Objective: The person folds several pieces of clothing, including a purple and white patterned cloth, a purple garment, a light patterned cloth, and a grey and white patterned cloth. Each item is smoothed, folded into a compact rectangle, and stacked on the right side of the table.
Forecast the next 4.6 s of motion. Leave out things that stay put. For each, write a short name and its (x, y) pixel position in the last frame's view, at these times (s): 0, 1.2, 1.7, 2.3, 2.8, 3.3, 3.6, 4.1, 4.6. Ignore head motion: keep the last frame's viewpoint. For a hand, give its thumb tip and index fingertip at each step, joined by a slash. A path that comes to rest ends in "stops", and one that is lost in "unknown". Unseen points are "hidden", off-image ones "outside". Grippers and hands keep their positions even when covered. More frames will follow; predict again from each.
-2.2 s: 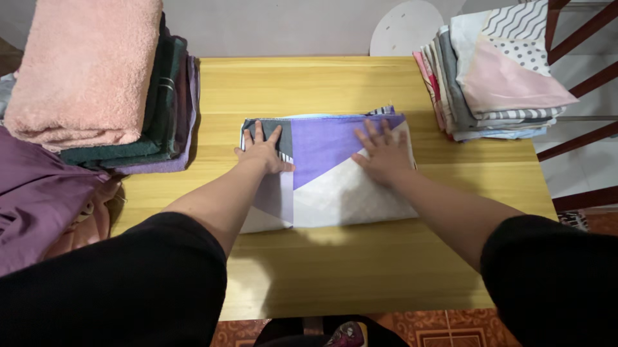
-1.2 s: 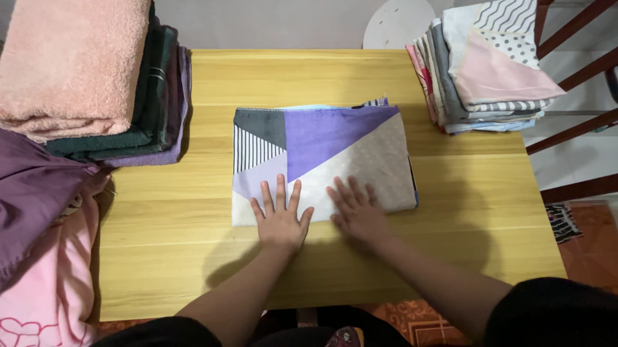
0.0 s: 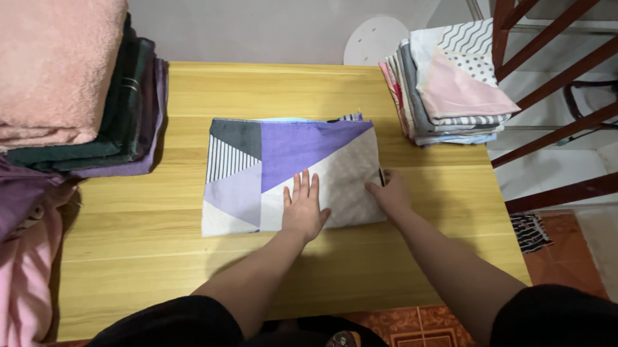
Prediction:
purple and white patterned cloth: (294, 173) (320, 173) (301, 183) (270, 176) (265, 181) (257, 185) stops
left hand: (328, 212)/(314, 175) (312, 153)/(296, 142) (280, 117)/(304, 120) (244, 117)/(282, 136) (241, 133)/(236, 141) (216, 150)/(200, 124) (255, 195)/(245, 168) (254, 212)/(242, 185) (247, 188)/(238, 163)
right hand: (367, 185)/(385, 172) (371, 171)/(361, 152) (321, 178)/(310, 143) (269, 192)/(251, 149) (237, 210)/(234, 173) (242, 215)/(227, 201) (261, 203)/(253, 179) (266, 216)/(269, 184) (271, 187)/(276, 156)

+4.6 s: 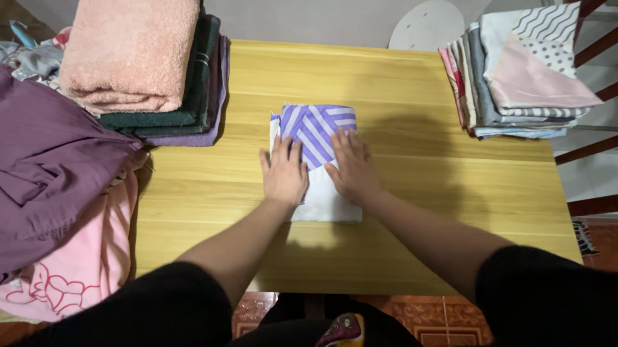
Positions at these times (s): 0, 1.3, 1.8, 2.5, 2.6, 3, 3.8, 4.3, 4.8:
purple and white patterned cloth: (317, 163) (320, 174) (368, 140) (502, 59) (517, 61) (537, 73) (522, 70) (531, 66) (531, 66)
left hand: (305, 165)/(297, 141) (295, 170)/(292, 172) (340, 133)/(335, 123) (467, 54)/(459, 43) (480, 59)/(475, 45) (496, 79)/(497, 60) (458, 83)/(439, 75) (326, 102)/(327, 97) (169, 133)/(161, 123)
right hand: (327, 167)/(335, 137) (349, 169)/(350, 156) (406, 130)/(402, 112) (554, 47)/(556, 23) (569, 48)/(572, 26) (593, 56)/(595, 36) (577, 54)/(580, 45) (414, 89)/(404, 84) (250, 116)/(246, 111)

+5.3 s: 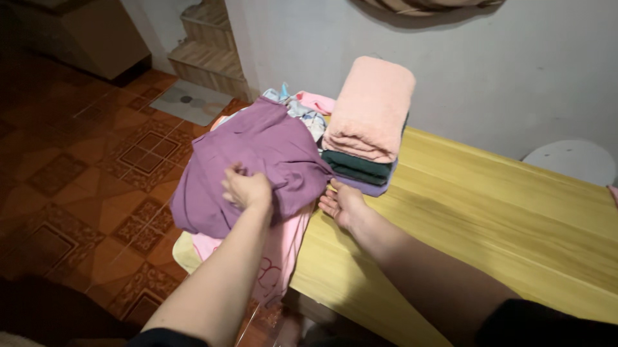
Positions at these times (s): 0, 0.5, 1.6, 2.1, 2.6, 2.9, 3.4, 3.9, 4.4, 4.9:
plain purple garment: (253, 166) (259, 168) (317, 154) (420, 176) (463, 233) (472, 231) (461, 236) (482, 252) (466, 264) (472, 271)
left hand: (257, 177)/(240, 166) (232, 186)/(215, 186) (364, 88)/(345, 93) (486, 113)/(458, 112) (537, 222)/(523, 219) (547, 248)/(545, 244) (432, 232)/(404, 222) (543, 271)/(541, 256) (406, 252)/(376, 238) (331, 224)/(316, 217)
right hand: (334, 181)/(329, 183) (319, 182)/(316, 182) (481, 130)/(476, 128) outside outside/(612, 247) outside (538, 281)/(544, 272) (537, 239)/(529, 247) (564, 245)/(557, 233) outside

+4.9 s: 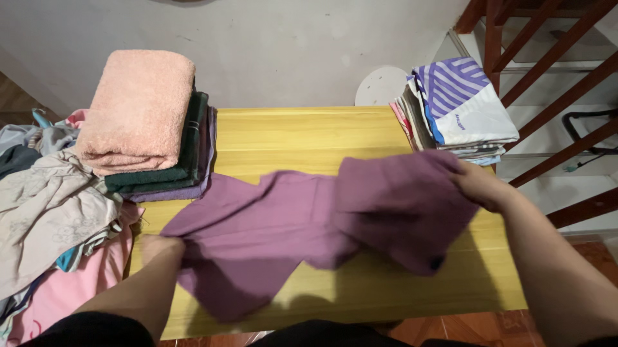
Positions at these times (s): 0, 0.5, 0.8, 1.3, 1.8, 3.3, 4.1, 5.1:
plain purple garment: (314, 224) (315, 229) (313, 230) (293, 224) (305, 208) (302, 184) (307, 159) (315, 141)
left hand: (175, 242)/(156, 242) (265, 217)/(245, 194) (271, 228)/(263, 210) (256, 254)/(254, 263) (276, 191)/(262, 186) (263, 88)/(276, 84) (174, 109)/(188, 97) (198, 71)/(209, 70)
right hand: (443, 175)/(434, 164) (415, 191)/(421, 177) (366, 220)/(373, 206) (343, 156)/(339, 139) (332, 200)/(326, 206) (351, 146)/(338, 148) (443, 98)/(424, 98) (435, 64)/(425, 67)

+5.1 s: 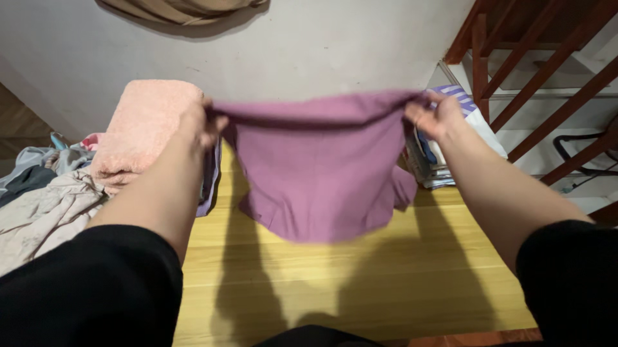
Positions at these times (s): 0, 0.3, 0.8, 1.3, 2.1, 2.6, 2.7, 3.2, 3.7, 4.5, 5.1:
plain purple garment: (317, 164) (317, 92) (319, 187) (321, 210) (325, 213) (324, 231) (323, 227) (322, 245) (323, 240) (326, 236) (324, 231)
left hand: (208, 100)/(218, 99) (176, 50)/(182, 49) (214, 226)/(216, 230) (230, 262)/(224, 264) (212, 270)/(214, 277) (230, 250)/(227, 256) (219, 255)/(218, 259) (236, 239)/(231, 247) (249, 195)/(251, 206) (247, 182)/(246, 169) (255, 164)/(251, 152)
right hand: (429, 93)/(419, 95) (479, 51)/(465, 40) (423, 214)/(430, 218) (407, 248)/(410, 254) (439, 247)/(439, 257) (417, 236)/(410, 233) (424, 231)/(418, 222) (407, 222)/(406, 232) (394, 202)/(393, 209) (411, 175)/(410, 171) (403, 158)/(408, 160)

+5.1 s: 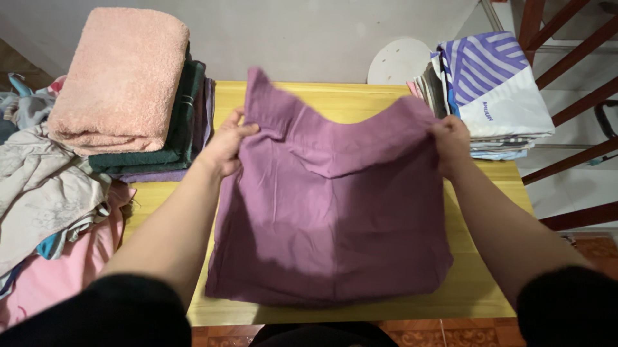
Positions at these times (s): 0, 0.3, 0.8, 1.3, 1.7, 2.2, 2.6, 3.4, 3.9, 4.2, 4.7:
plain purple garment: (333, 207) (331, 218) (331, 202) (329, 207) (332, 209) (333, 208) (336, 216) (343, 217) stops
left hand: (257, 127)/(254, 111) (233, 184)/(239, 179) (227, 148)/(227, 142) (223, 147)/(209, 140) (230, 231)/(218, 235) (226, 241)/(220, 242) (202, 278)/(203, 282) (288, 263)/(275, 216) (300, 230)/(280, 182) (303, 218)/(289, 190) (286, 238)/(268, 211)
right hand: (432, 128)/(438, 131) (428, 177)/(418, 164) (422, 144)/(420, 132) (412, 137)/(429, 116) (436, 221)/(442, 218) (439, 243)/(439, 241) (454, 275)/(453, 278) (395, 246)/(403, 211) (362, 193)/(371, 159) (337, 206)/(344, 177) (365, 247)/(369, 216)

